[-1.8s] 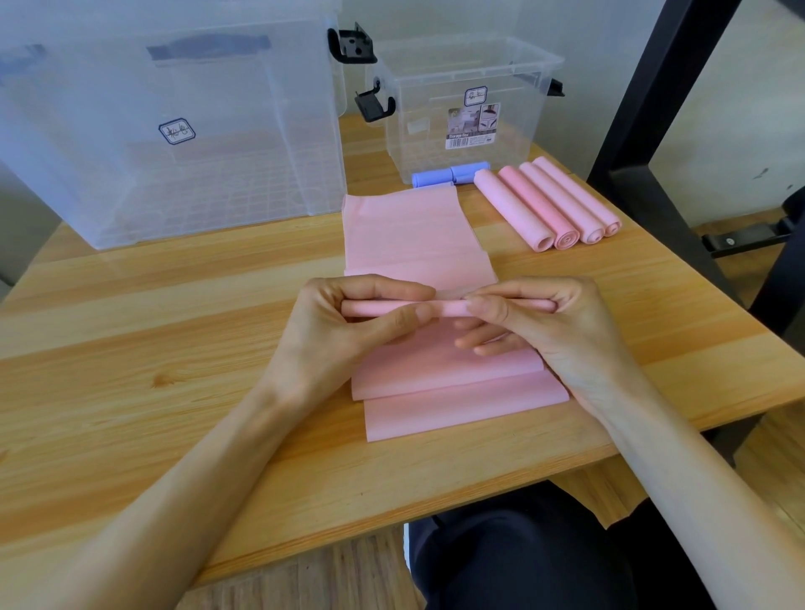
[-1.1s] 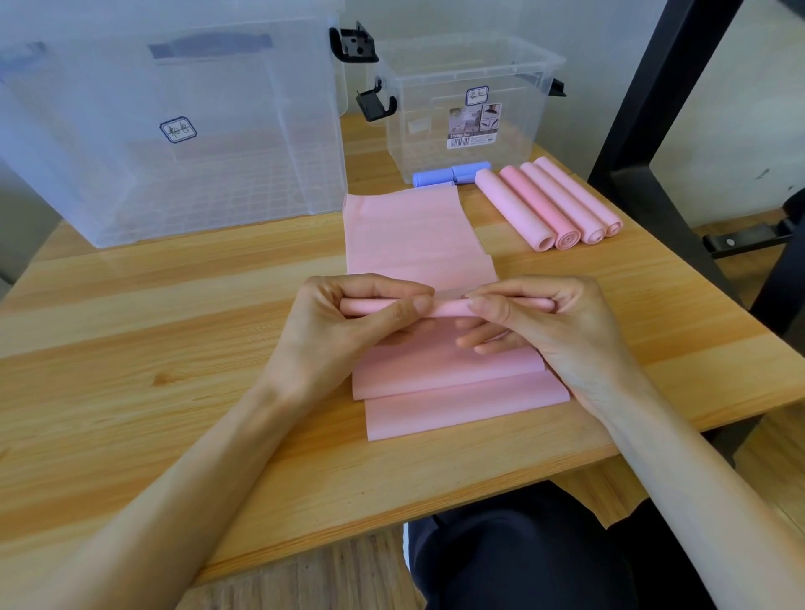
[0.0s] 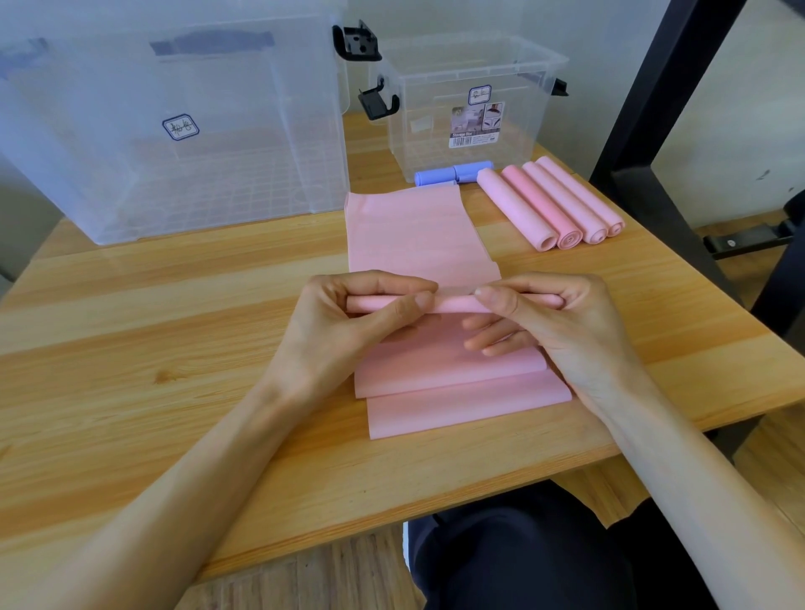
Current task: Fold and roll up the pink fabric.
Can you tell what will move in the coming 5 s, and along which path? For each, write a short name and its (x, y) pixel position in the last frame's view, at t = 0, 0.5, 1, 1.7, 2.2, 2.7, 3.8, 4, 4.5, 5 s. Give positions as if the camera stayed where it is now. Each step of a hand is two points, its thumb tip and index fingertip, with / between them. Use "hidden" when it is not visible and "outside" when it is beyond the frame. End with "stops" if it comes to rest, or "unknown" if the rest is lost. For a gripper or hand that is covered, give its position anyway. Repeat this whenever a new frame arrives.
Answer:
pink fabric strip: (454, 304) (454, 304) (452, 306) (453, 304) (452, 306) (449, 309) (440, 294) stops
left hand: (427, 300)/(434, 290) (426, 299)/(435, 291) (423, 293)/(431, 293) (420, 291)/(433, 289) (422, 293)/(433, 289) (432, 313)/(435, 293) (418, 297)/(421, 278) (414, 282)/(420, 277) (412, 285)/(417, 275) (421, 301)/(418, 275)
right hand: (482, 292)/(468, 293) (480, 296)/(468, 295) (474, 313)/(466, 288) (484, 295)/(472, 286) (476, 310)/(468, 287) (463, 321)/(459, 296) (461, 290)/(454, 277) (458, 299)/(453, 272) (459, 296)/(451, 270) (463, 288)/(453, 280)

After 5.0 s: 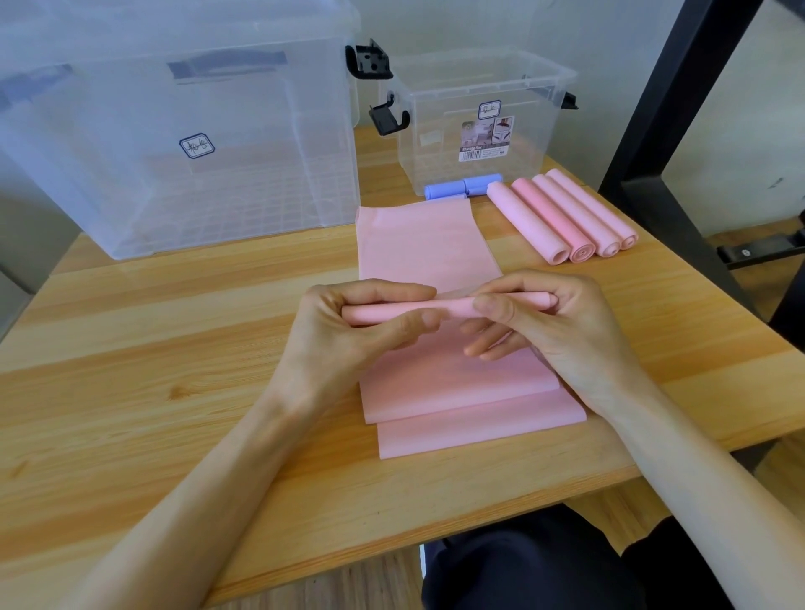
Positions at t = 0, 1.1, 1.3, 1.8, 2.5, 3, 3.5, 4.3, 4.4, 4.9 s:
left hand: (435, 318)/(432, 292) (429, 298)/(438, 296) (434, 311)/(440, 296) (436, 311)/(440, 295) (423, 300)/(442, 293) (433, 313)/(438, 298) (433, 311)/(441, 298) (431, 304)/(434, 295) (430, 299)/(438, 297) (435, 311)/(441, 295)

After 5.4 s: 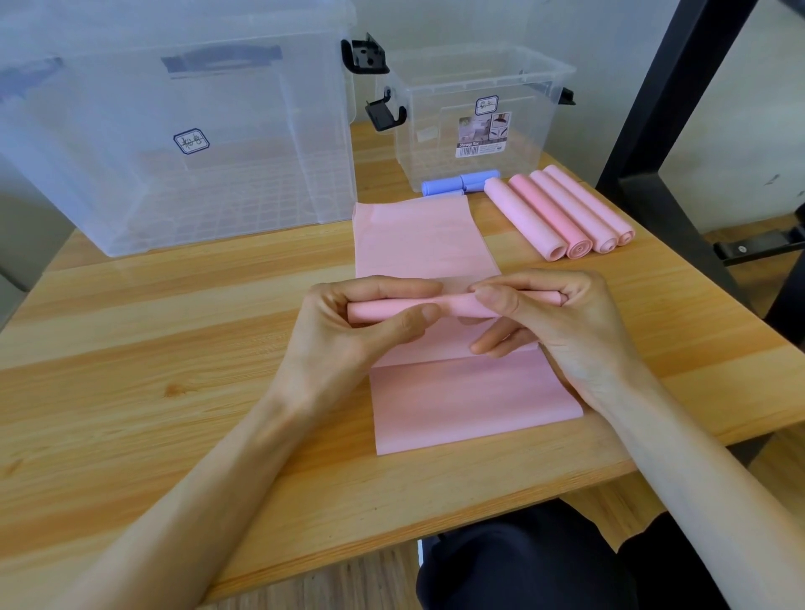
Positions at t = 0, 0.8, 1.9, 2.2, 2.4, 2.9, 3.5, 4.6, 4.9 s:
left hand: (435, 313)/(439, 289) (433, 311)/(433, 290) (425, 301)/(433, 288) (425, 295)/(434, 293) (428, 301)/(436, 290) (423, 293)/(433, 291) (426, 297)/(433, 291) (431, 304)/(434, 293) (416, 286)/(425, 291)
right hand: (484, 293)/(470, 286) (480, 297)/(465, 287) (479, 296)/(465, 291) (474, 309)/(464, 292) (477, 302)/(464, 291) (475, 308)/(463, 290) (475, 303)/(465, 293) (481, 292)/(470, 293) (470, 318)/(459, 290)

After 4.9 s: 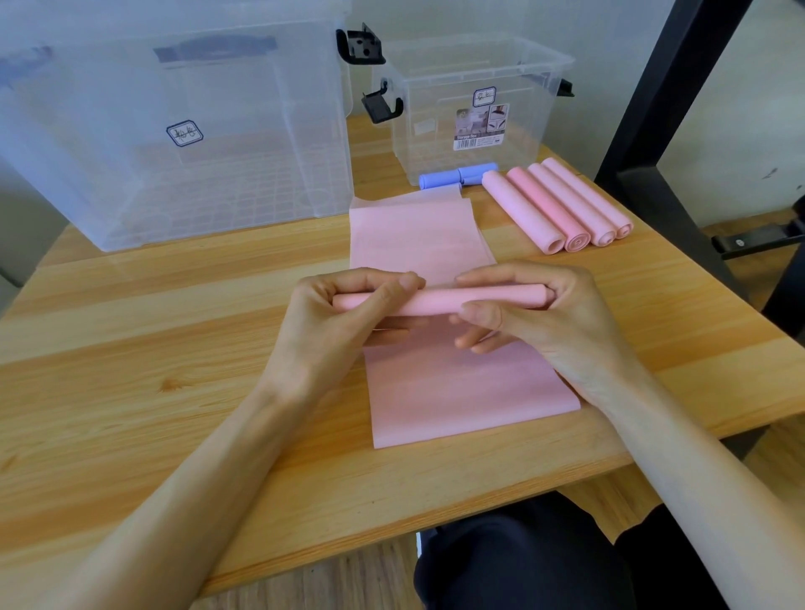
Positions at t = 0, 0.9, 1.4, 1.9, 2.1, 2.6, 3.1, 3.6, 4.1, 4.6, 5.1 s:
left hand: (413, 279)/(423, 284) (428, 297)/(431, 284) (425, 294)/(431, 282) (424, 292)/(428, 281) (422, 292)/(428, 286) (425, 295)/(428, 286) (431, 312)/(429, 286) (421, 288)/(428, 277) (417, 281)/(426, 279) (426, 296)/(432, 285) (423, 293)/(428, 287)
right hand: (467, 311)/(456, 283) (477, 288)/(465, 284) (474, 291)/(463, 284) (473, 293)/(464, 290) (472, 298)/(461, 287) (474, 296)/(463, 283) (476, 291)/(464, 289) (474, 292)/(467, 293) (475, 293)/(467, 288) (477, 292)/(468, 286) (471, 303)/(465, 277)

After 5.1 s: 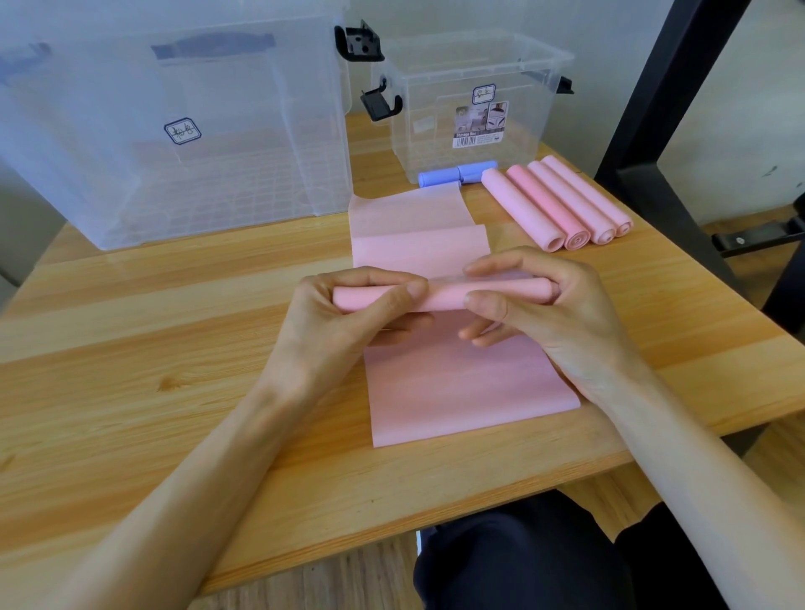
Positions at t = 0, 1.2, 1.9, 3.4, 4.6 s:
right hand: (469, 300)/(464, 274) (474, 291)/(466, 283) (479, 282)/(470, 296) (476, 283)/(474, 300) (472, 299)/(476, 273)

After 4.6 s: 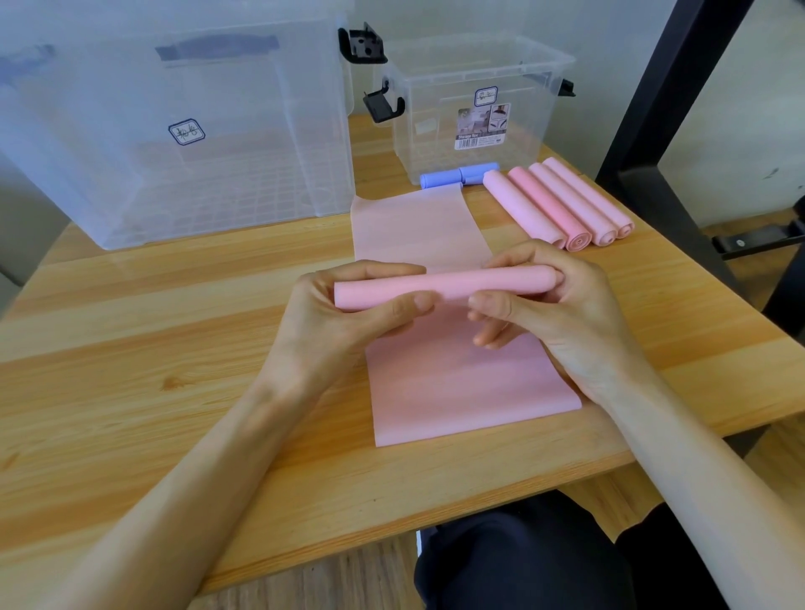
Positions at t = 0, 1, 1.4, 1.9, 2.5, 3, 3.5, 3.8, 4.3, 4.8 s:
pink fabric strip: (448, 285) (451, 296) (447, 299) (446, 297) (449, 299) (451, 294) (446, 302) (446, 298) stops
left hand: (429, 302)/(423, 273) (425, 295)/(429, 282) (420, 282)/(430, 284) (414, 279)/(425, 281) (422, 286)/(428, 281) (425, 286)/(428, 277) (418, 281)/(428, 286) (418, 281)/(425, 282) (427, 298)/(426, 278) (426, 296)/(430, 278)
right hand: (475, 299)/(479, 274) (488, 276)/(474, 277) (471, 305)/(469, 274) (471, 306)/(464, 281) (474, 300)/(467, 287) (481, 292)/(473, 289) (476, 293)/(469, 286) (480, 295)/(466, 279) (480, 290)/(472, 287) (485, 282)/(477, 298)

